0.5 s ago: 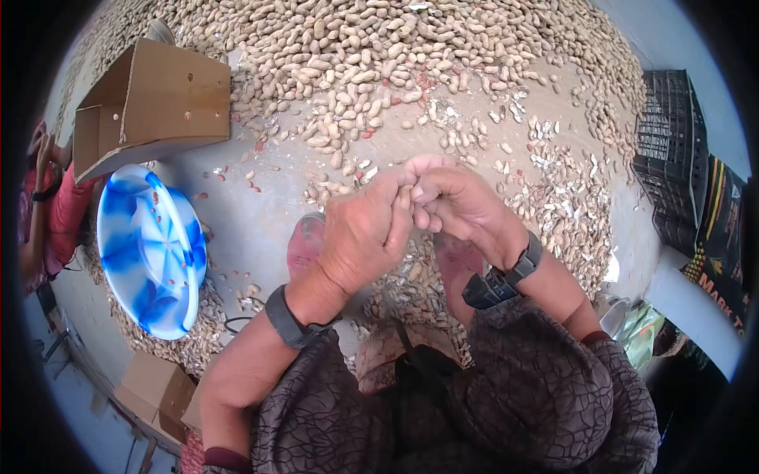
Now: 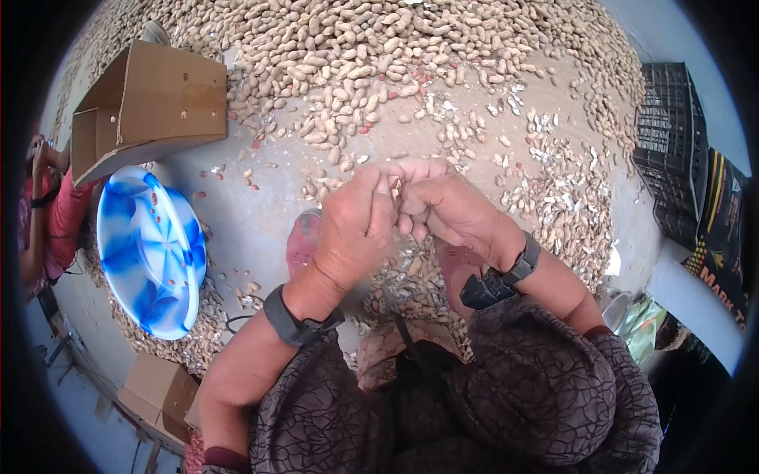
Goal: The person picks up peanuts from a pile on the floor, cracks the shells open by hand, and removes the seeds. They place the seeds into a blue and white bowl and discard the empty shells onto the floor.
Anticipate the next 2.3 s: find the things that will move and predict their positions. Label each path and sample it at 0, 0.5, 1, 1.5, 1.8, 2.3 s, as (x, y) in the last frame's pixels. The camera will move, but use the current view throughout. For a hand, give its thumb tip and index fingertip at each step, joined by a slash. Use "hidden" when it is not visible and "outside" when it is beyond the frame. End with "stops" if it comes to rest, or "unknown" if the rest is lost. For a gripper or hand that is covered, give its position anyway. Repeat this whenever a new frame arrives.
peanut pod with red seeds: (396, 188) (381, 180) (388, 175) (389, 189) (386, 199) (390, 201)
left hand: (385, 184)/(397, 171) (369, 174)/(390, 168) (369, 164)/(391, 168) (371, 164)/(383, 194) (370, 164)/(387, 189) (379, 173)/(392, 193)
right hand: (404, 200)/(382, 198) (389, 182)/(386, 190) (398, 181)/(391, 176) (398, 203)/(402, 189) (403, 213)/(399, 188) (403, 212)/(403, 191)

